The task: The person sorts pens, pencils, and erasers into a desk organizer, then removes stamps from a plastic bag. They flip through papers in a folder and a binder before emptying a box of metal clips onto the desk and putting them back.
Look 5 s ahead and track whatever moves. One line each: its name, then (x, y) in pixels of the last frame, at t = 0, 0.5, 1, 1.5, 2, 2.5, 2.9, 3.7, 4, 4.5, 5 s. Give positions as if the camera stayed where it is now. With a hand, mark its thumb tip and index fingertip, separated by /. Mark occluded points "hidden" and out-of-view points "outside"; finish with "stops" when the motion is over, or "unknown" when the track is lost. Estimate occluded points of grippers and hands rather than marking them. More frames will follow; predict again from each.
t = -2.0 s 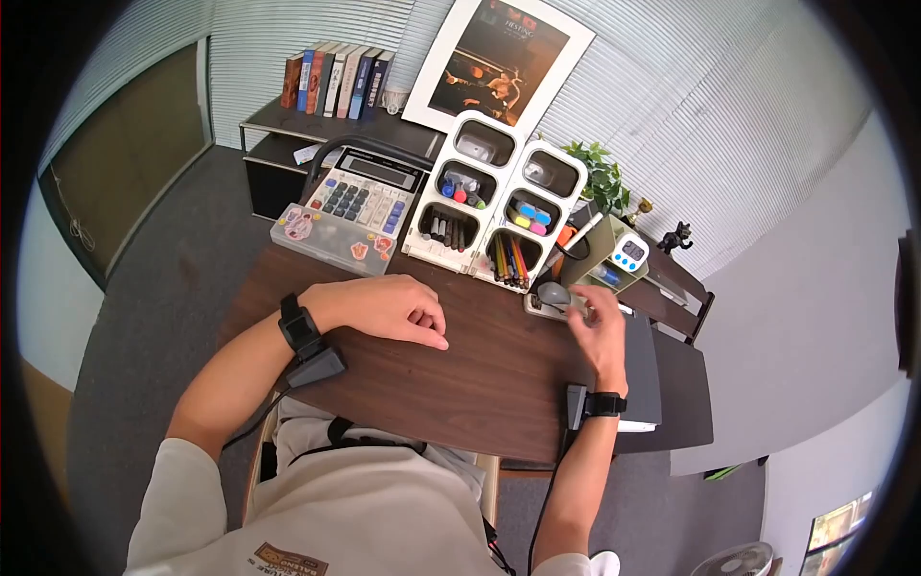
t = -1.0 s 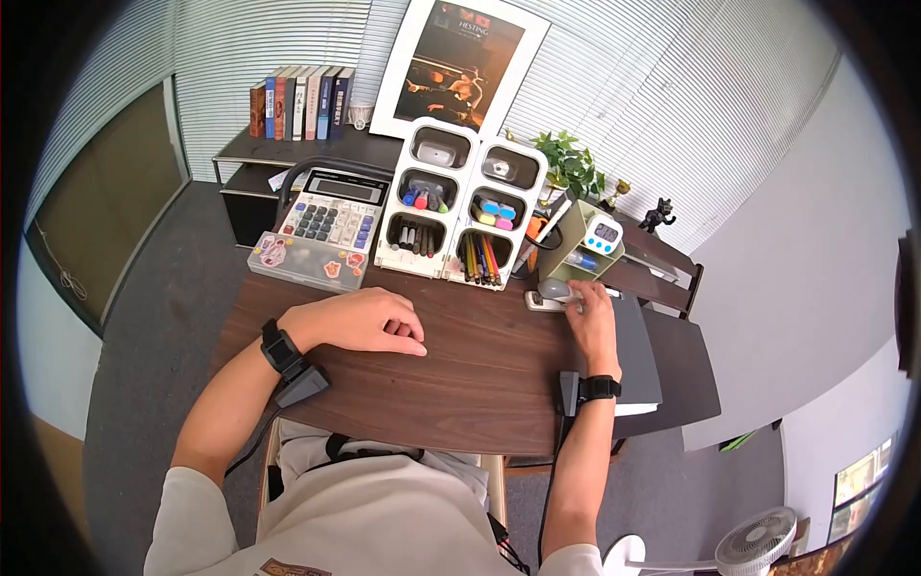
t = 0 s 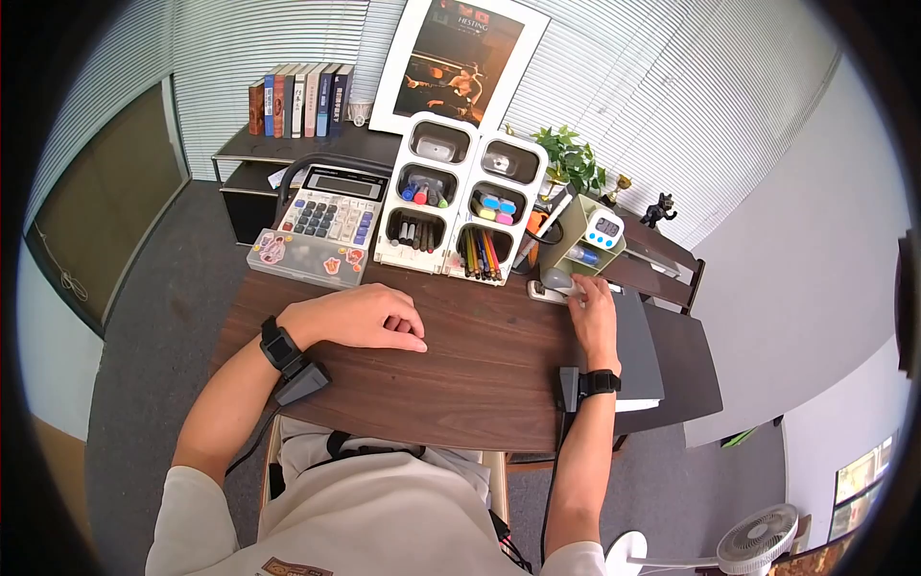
dark grey clipboard folder: (633, 346) (633, 346) (633, 346) (633, 346) (633, 346) (633, 346) (633, 346) (633, 346) (632, 343) (639, 343) (699, 334)
right hand: (573, 300)/(575, 277) (571, 299)/(574, 274) (570, 297)/(574, 271) (567, 297)/(579, 270) (559, 299)/(560, 297) (529, 297)/(526, 293) (527, 299)/(523, 295) (649, 376)/(655, 383) (649, 383)/(657, 390) (667, 386)/(655, 391) (717, 406)/(710, 402)

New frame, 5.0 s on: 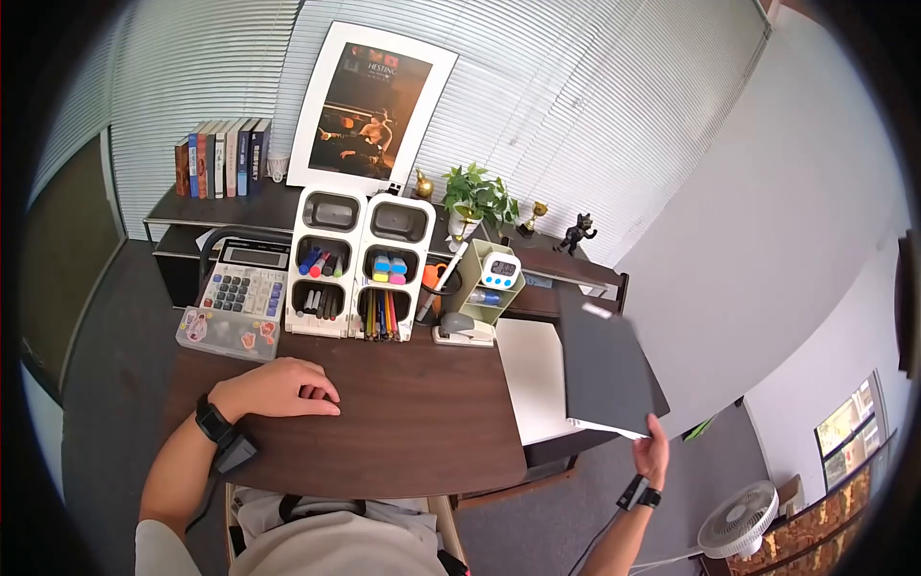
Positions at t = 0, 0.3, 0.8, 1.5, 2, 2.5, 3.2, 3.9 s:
dark grey clipboard folder: (606, 363) (668, 351) (337, 463) (336, 492) (331, 493) (330, 489) (337, 489) (252, 461)
left hand: (333, 416)/(333, 405) (330, 423)/(330, 404) (287, 552)/(287, 494) (275, 496)/(279, 468) outside/(308, 519) (313, 574)/(290, 509) outside/(310, 530) (216, 564)/(210, 538)
right hand: (652, 416)/(644, 414) (674, 450)/(662, 428) (462, 559)/(442, 527) (425, 563)/(403, 544) (432, 525)/(413, 528) (431, 521)/(410, 516) (434, 539)/(418, 509) (420, 537)/(412, 541)

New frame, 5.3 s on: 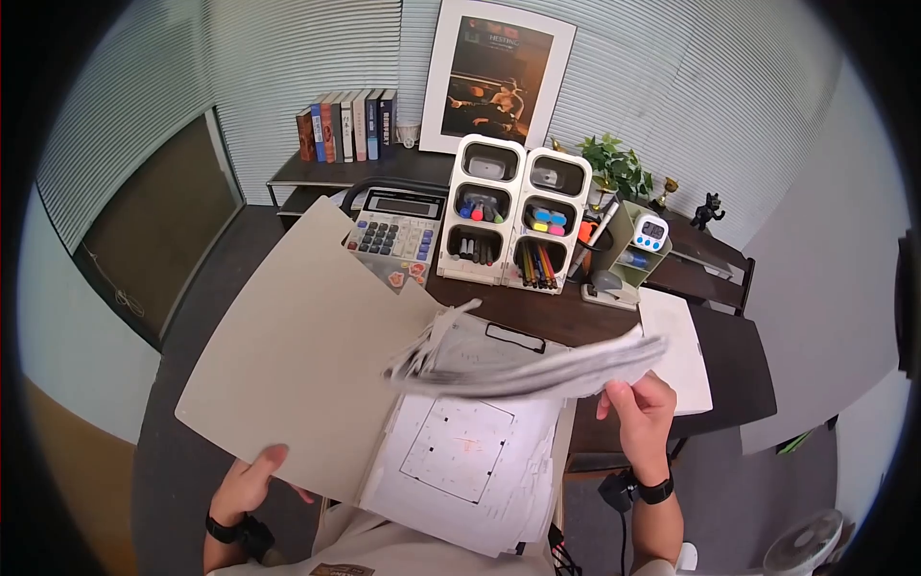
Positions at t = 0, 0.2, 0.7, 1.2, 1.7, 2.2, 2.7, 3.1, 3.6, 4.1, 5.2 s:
dark grey clipboard folder: (371, 400) (378, 401) (380, 401) (399, 398) (430, 406) (469, 397) stops
stack of printed papers: (482, 410) (475, 429) (479, 431) (489, 426) (513, 422) (541, 407) (541, 407) (541, 407) (541, 407) (541, 407) (551, 413)
left hand: (277, 445)/(306, 444) (280, 449)/(308, 448) (287, 452)/(311, 452) (294, 449)/(322, 475) (277, 527)/(296, 494) (443, 391)/(469, 379) (468, 408)/(501, 405) (460, 403)/(490, 394) (465, 396)/(489, 388) (460, 413)/(493, 395) (483, 449)/(526, 451)
right hand: (605, 388)/(596, 389) (571, 443)/(558, 439) (566, 459)/(573, 466) (561, 469)/(565, 488) (588, 451)/(588, 477) (621, 427)/(631, 430) (602, 420)/(604, 409) (600, 400)/(606, 398) (581, 344)/(582, 330) (553, 319)/(554, 307) (553, 311)/(562, 309)

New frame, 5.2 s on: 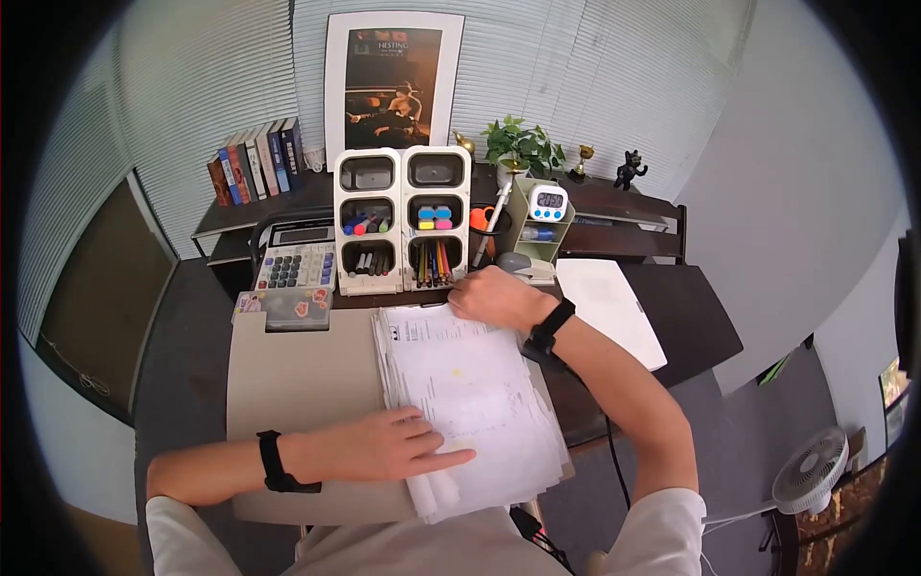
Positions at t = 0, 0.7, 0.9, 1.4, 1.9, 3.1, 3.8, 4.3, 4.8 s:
stack of printed papers: (469, 409) (445, 418) (446, 422) (461, 421) (464, 418) (387, 436) (398, 416) (389, 430) (393, 433)
left hand: (411, 457)/(454, 451) (359, 437)/(392, 427) (382, 449)/(403, 442) (414, 472)/(422, 467) (427, 479)/(450, 464) (323, 455)/(353, 447) (316, 431)/(321, 403) (339, 465)/(347, 453) (345, 481)/(361, 476)
right hand: (462, 305)/(471, 301) (465, 304)/(467, 301) (465, 303)/(468, 302) (466, 304)/(468, 302) (466, 304)/(469, 301) (504, 429)/(498, 478) (496, 438)/(469, 454) (478, 446)/(468, 449) (462, 431)/(445, 443)

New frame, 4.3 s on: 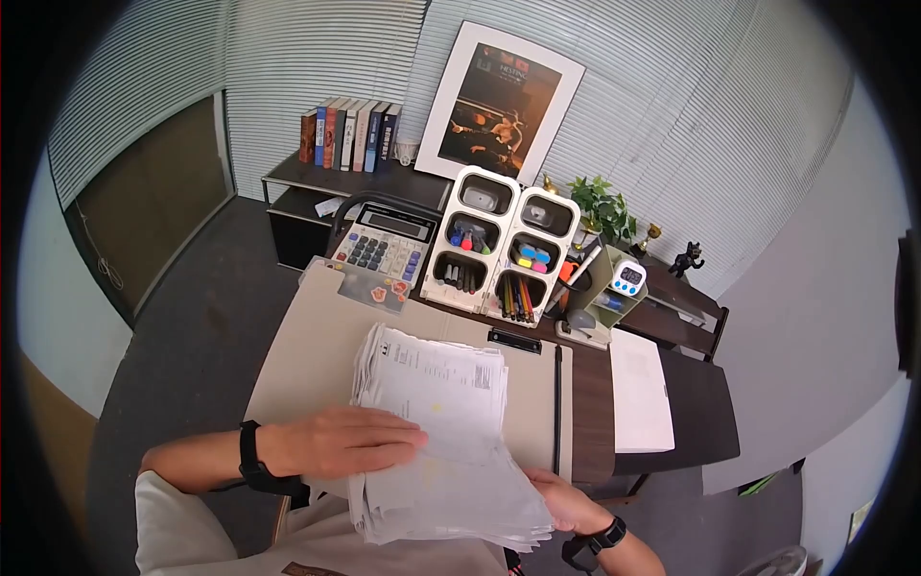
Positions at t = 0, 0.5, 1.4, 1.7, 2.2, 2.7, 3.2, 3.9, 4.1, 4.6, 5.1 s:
stack of printed papers: (442, 438) (444, 442) (417, 413) (489, 311) (532, 325) (555, 339) (557, 344) (542, 334) (539, 334) (545, 331) (551, 350)
left hand: (391, 459)/(408, 450) (386, 475)/(408, 475) (307, 359)/(362, 354) (400, 335)/(410, 296) (470, 336)/(471, 297) (508, 320)/(496, 199) (503, 301)/(504, 216) (475, 272)/(491, 263) (476, 276)/(491, 262) (496, 282)/(502, 282) (499, 335)/(505, 312)
right hand: (512, 474)/(495, 475) (505, 457)/(478, 463) (465, 472)/(450, 444) (496, 415)/(489, 401) (548, 376)/(546, 354) (591, 365)/(616, 325) (631, 349)/(668, 302) (586, 386)/(580, 364) (571, 390)/(571, 363) (557, 434)/(592, 367) (565, 392)/(571, 367)

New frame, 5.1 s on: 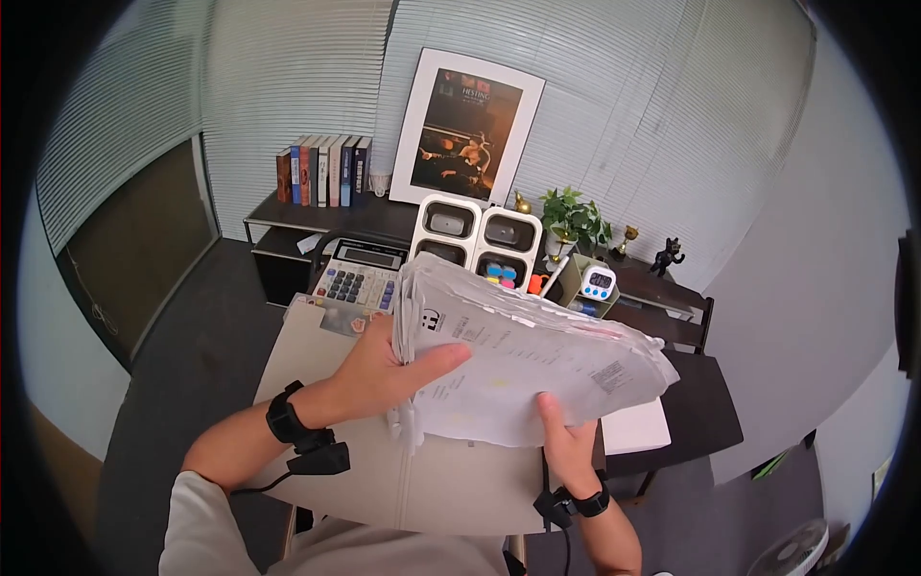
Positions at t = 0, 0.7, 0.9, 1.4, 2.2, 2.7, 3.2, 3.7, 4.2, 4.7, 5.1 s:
stack of printed papers: (515, 363) (465, 460) (468, 476) (482, 465) (485, 454) (483, 452) (477, 448) (486, 439) stops
left hand: (457, 353)/(464, 332) (423, 429)/(432, 412) (420, 448)/(427, 428) (396, 450)/(439, 400) (436, 452)/(469, 448) (436, 453)/(469, 449) (444, 447)/(465, 444) (446, 443)/(478, 434) (442, 433)/(475, 428) (419, 433)/(473, 423) (449, 413)/(486, 397)
right hand: (536, 401)/(541, 377) (519, 458)/(499, 460) (513, 462)/(497, 474) (524, 438)/(506, 452) (539, 383)/(542, 376) (496, 364)/(495, 348) (498, 352)/(497, 347) (499, 352)/(497, 347) unknown

